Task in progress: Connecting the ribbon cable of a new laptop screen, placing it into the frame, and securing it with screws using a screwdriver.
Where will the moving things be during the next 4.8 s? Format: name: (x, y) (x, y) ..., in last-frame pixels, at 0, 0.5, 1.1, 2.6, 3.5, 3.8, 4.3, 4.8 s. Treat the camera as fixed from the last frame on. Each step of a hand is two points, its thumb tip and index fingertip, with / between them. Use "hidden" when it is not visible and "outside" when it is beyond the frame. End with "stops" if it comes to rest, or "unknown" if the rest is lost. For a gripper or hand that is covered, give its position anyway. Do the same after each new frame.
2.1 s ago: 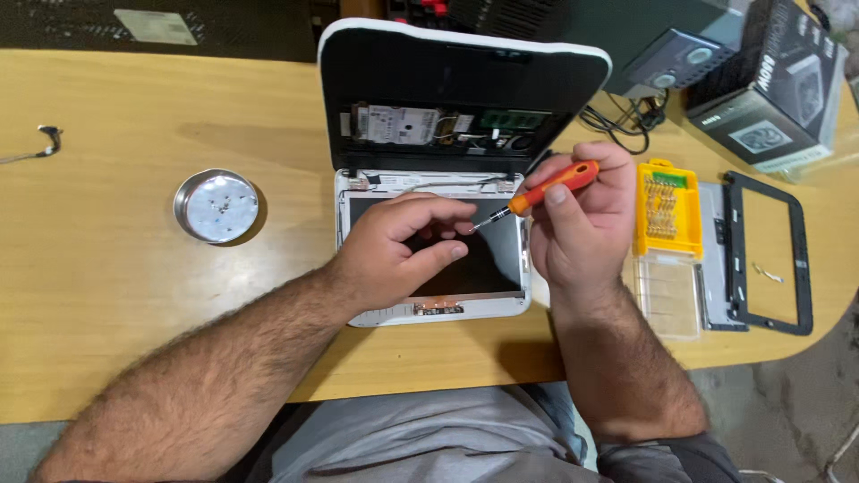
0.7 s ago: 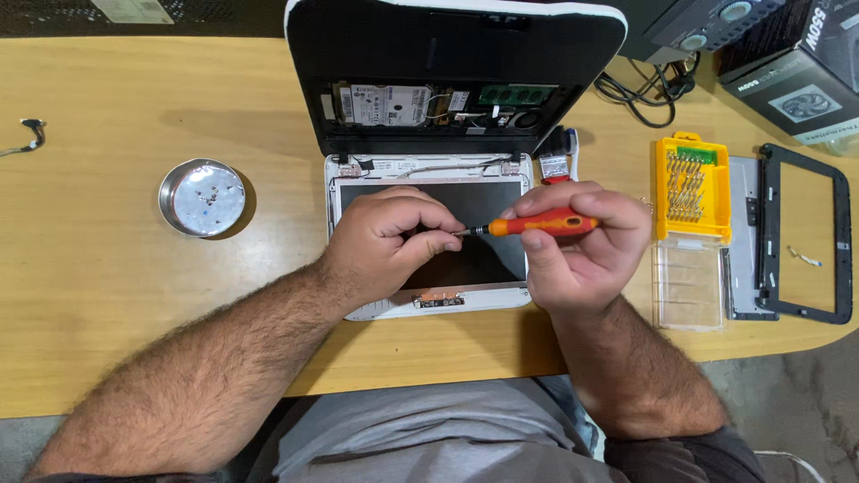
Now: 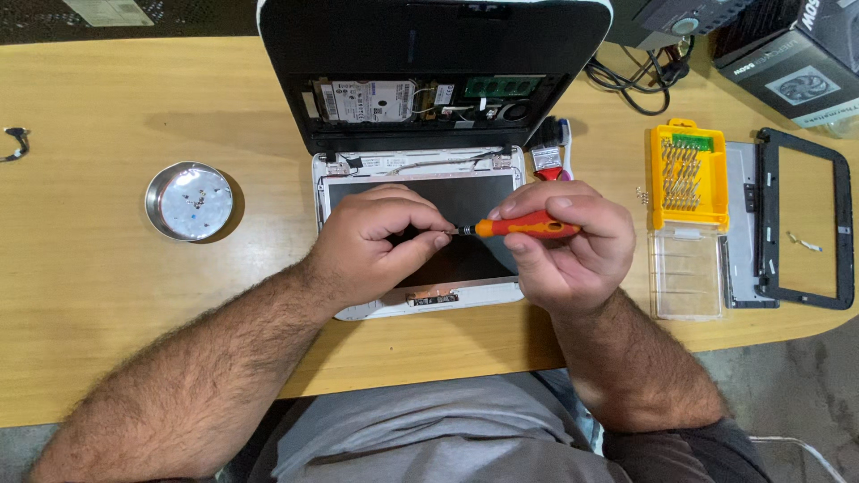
red and orange screwdriver: (521, 227) (596, 166) (562, 155) (546, 156) (554, 160) (556, 156) (552, 151) (551, 151)
tiny metal screw: (446, 232) (530, 173) (520, 174) (516, 172) hidden hidden hidden hidden
left hand: (448, 232)/(450, 234) (453, 282)/(460, 223) (439, 310)/(457, 232) stops
right hand: (515, 238)/(560, 209) (595, 171)/(644, 130) (554, 150)/(577, 123) (568, 144)/(564, 130) (546, 145)/(585, 155) (541, 146)/(577, 159) (554, 148)/(568, 145) (537, 157)/(564, 150)

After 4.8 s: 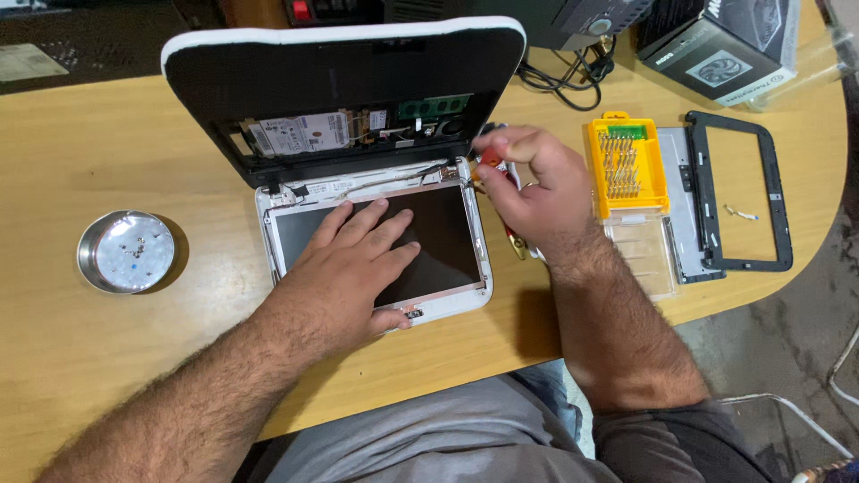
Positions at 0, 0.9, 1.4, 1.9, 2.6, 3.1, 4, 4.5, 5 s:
red and orange screwdriver: (489, 160) (495, 160) (491, 165) (620, 141) (640, 171) (636, 169) (417, 183) (418, 196) (414, 221)
tiny metal screw: hidden hidden hidden hidden hidden hidden (344, 229) (341, 239) (336, 250)
left hand: (403, 324)/(414, 249) (403, 326)/(413, 250) (403, 326)/(414, 249) (396, 340)/(415, 248) (400, 333)/(415, 248) (401, 334)/(417, 248) (347, 257)/(345, 217) (338, 236)/(348, 231) (345, 245)/(346, 244)
right hand: (477, 166)/(500, 158) (475, 169)/(509, 157) (470, 173)/(502, 164) (609, 141)/(663, 127) (630, 171)/(657, 155) (626, 169)/(651, 155) (429, 175)/(455, 139) (427, 194)/(455, 153) (416, 226)/(450, 188)

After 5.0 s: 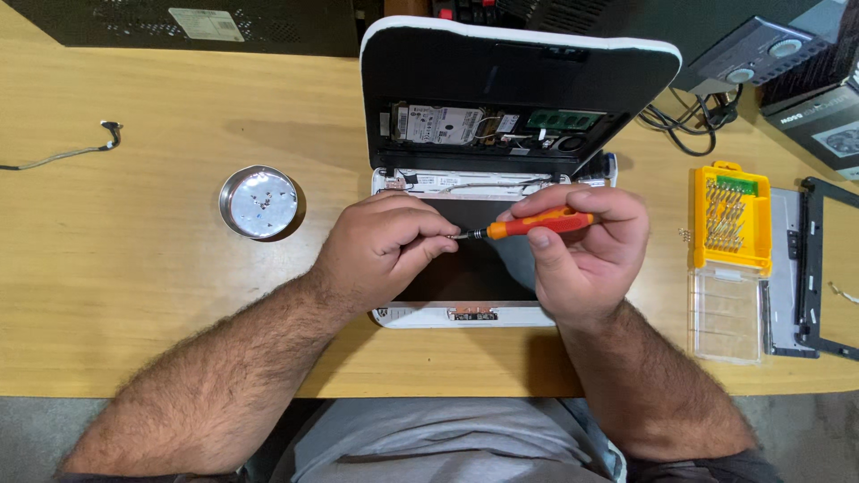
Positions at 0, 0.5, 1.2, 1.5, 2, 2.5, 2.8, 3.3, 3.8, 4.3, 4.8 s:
red and orange screwdriver: (534, 225) (528, 231) (487, 262) (396, 304) (377, 302) (376, 302) (374, 303) (354, 309) (356, 303) (345, 310) (348, 300)
tiny metal screw: (451, 237) (450, 238) (426, 262) (356, 313) (348, 310) (348, 310) (347, 311) hidden hidden hidden hidden
left hand: (456, 236)/(457, 234) (455, 236)/(457, 237) (422, 240)/(419, 212) (364, 253)/(374, 253) (362, 256)/(372, 256) (368, 251)/(366, 249) (369, 253)/(368, 249) (365, 254)/(372, 254) (365, 266)/(369, 260) (362, 256)/(378, 257) (372, 264)/(369, 261)
right hand: (537, 231)/(578, 202) (531, 235)/(573, 211) (499, 270)/(525, 245) (402, 315)/(401, 289) (381, 309)/(381, 289) (381, 307)/(380, 289) (380, 309)/(381, 292) (378, 302)/(357, 294) (350, 325)/(383, 304) (355, 316)/(358, 314) (347, 321)/(358, 294)

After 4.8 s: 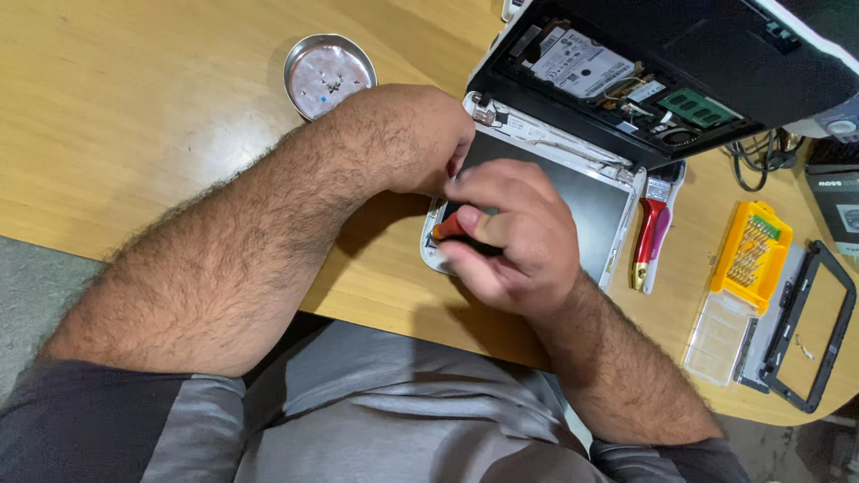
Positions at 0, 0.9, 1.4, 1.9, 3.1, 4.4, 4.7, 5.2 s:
red and orange screwdriver: (450, 227) (441, 234) (661, 220) (824, 245) (815, 237) (637, 225) (641, 239) (636, 256)
tiny metal screw: hidden hidden hidden hidden (749, 239) (566, 208) (565, 217) (565, 221)
left hand: (443, 196)/(438, 191) (438, 191)/(445, 185) (434, 191)/(427, 175) (465, 170)/(460, 172) (469, 178)/(469, 165) (565, 206)/(571, 206) (567, 212)/(565, 211) (556, 220)/(552, 219)
right hand: (439, 250)/(466, 224) (434, 243)/(452, 240) (652, 244)/(702, 228) (817, 239)/(848, 234) (816, 231)/(844, 228) (675, 242)/(706, 237) (671, 261)/(708, 257) (629, 282)/(689, 277)

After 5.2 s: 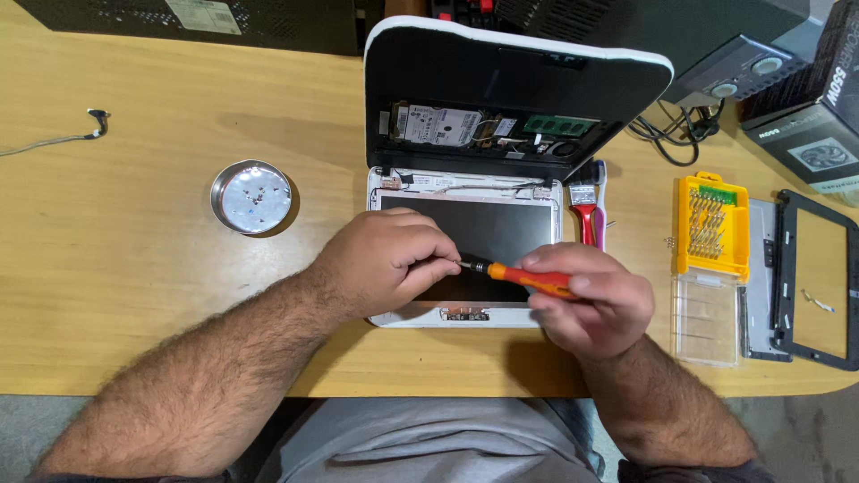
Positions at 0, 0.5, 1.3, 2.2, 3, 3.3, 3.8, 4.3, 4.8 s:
red and orange screwdriver: (526, 278) (520, 286) (619, 303) (602, 297) (595, 299) (605, 294) stops
tiny metal screw: (459, 263) (461, 274) (575, 295) (573, 295) (571, 296) (574, 295) hidden hidden hidden
left hand: (456, 263)/(453, 262) (458, 273)/(456, 271) (472, 348)/(505, 318) (474, 327)/(502, 317) (476, 323)/(499, 317) (477, 324)/(499, 319) (482, 316)/(505, 317) stops
right hand: (531, 302)/(574, 284) (533, 321)/(555, 289) (623, 311)/(649, 297) (594, 297)/(608, 285) (600, 307)/(604, 285) (599, 305)/(623, 286) (595, 306)/(621, 302) (605, 300)/(624, 290) (584, 298)/(633, 309)

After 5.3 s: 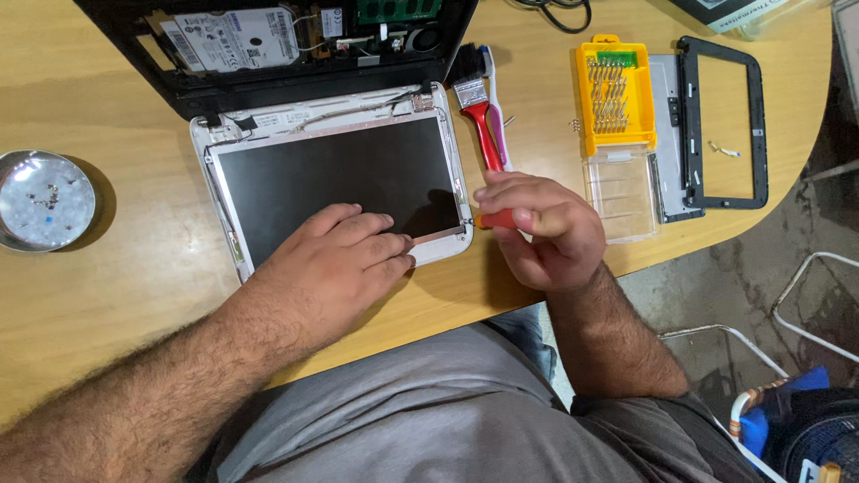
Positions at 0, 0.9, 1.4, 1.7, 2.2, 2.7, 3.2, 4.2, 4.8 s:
red and orange screwdriver: (498, 219) (497, 217) (513, 216) (662, 109) (629, 108) (632, 107) (461, 117) (392, 139) (383, 173)
tiny metal screw: hidden hidden hidden hidden hidden hidden (355, 187) (311, 184) (318, 196)
left hand: (387, 271)/(408, 261) (386, 271)/(411, 261) (390, 272)/(406, 264) (387, 299)/(407, 267) (386, 299)/(404, 264) (379, 302)/(403, 265) (320, 211)/(312, 153) (307, 187)/(312, 178) (323, 197)/(321, 196)
right hand: (501, 223)/(516, 219) (477, 225)/(519, 219) (493, 222)/(526, 211) (670, 105)/(706, 93) (622, 102)/(644, 86) (625, 102)/(650, 87) (498, 112)/(526, 69) (414, 134)/(442, 95) (388, 182)/(415, 147)

